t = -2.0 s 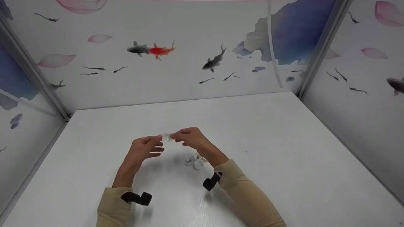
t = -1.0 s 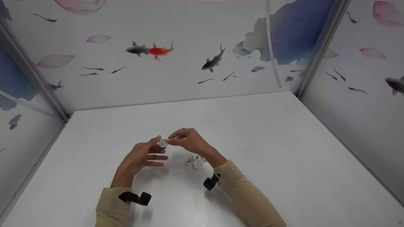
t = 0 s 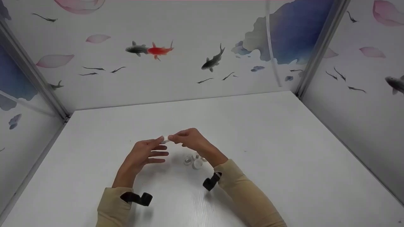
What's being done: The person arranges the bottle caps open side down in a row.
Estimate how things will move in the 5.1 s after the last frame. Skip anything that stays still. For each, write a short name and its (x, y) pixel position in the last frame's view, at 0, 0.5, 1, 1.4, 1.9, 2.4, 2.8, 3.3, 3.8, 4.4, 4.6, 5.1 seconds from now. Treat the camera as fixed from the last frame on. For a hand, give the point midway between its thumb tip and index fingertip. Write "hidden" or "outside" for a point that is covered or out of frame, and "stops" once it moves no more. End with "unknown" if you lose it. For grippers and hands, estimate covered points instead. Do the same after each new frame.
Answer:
left hand: (169, 140) (170, 141) (168, 136) (167, 138) (168, 141) (166, 143) (164, 142) (168, 142) (177, 151) (184, 160) (185, 160) (188, 160)
right hand: (173, 138) (173, 139) (170, 135) (170, 137) (171, 140) (170, 141) (171, 138) (179, 132) (187, 142) (191, 157) stops

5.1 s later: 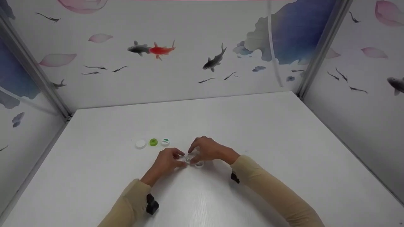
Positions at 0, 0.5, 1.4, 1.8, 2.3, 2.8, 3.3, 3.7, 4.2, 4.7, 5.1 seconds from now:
white bottle cap with small brownish mark: (188, 160) (187, 158) (185, 136) (185, 135) (183, 137) (184, 139) (185, 139) (187, 139) (183, 141) stops
left hand: (189, 160) (189, 160) (187, 138) (188, 137) (187, 139) (188, 141) (188, 140) (185, 140) (186, 142) stops
right hand: (193, 159) (193, 159) (190, 138) (189, 136) (190, 137) stops

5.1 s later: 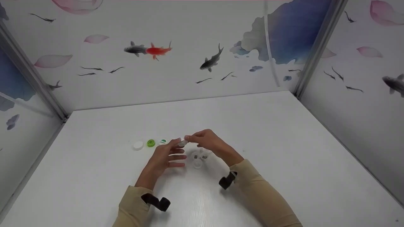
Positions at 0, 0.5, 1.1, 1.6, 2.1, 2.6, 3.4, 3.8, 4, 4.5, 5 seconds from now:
white bottle cap with small brownish mark: (182, 143) (184, 142) (178, 137) (175, 138) (174, 139) stops
left hand: (185, 142) (186, 143) (181, 138) (177, 140) (177, 141) (175, 141) (180, 140) (189, 145) (194, 147) (201, 142) (204, 146)
right hand: (189, 140) (189, 142) (183, 138) (181, 139) (180, 140) (180, 141) (191, 134) (202, 137) (208, 140) (214, 142) (214, 146)

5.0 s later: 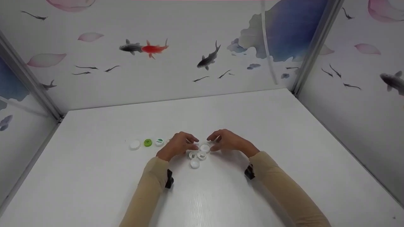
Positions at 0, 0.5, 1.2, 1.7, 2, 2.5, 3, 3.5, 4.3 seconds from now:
large plain white bottle cap: (205, 148) (205, 148) (202, 144) (198, 127) (195, 126) (194, 126) (193, 127) (191, 126) (195, 130)
left hand: (201, 145) (203, 147) (202, 144) (198, 127) (195, 127) (193, 128) (194, 129) (193, 127) (197, 131)
right hand: (212, 145) (212, 147) (209, 143) (205, 129) (203, 126) (200, 127) (200, 128) (201, 128) (203, 131)

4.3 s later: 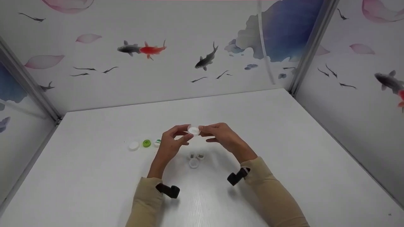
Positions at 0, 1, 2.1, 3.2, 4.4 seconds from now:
right hand: (202, 131) (202, 131) (200, 134) (201, 132) (194, 126)

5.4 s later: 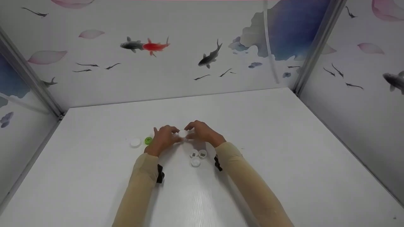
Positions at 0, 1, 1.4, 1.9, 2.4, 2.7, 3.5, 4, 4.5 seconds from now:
left hand: (184, 136) (182, 136) (184, 131) (189, 131) (194, 141) (199, 148) (196, 157) (194, 162) (196, 164)
right hand: (189, 134) (189, 134) (190, 128) (200, 129) (205, 139) (206, 143) (207, 153) (206, 163) (204, 163)

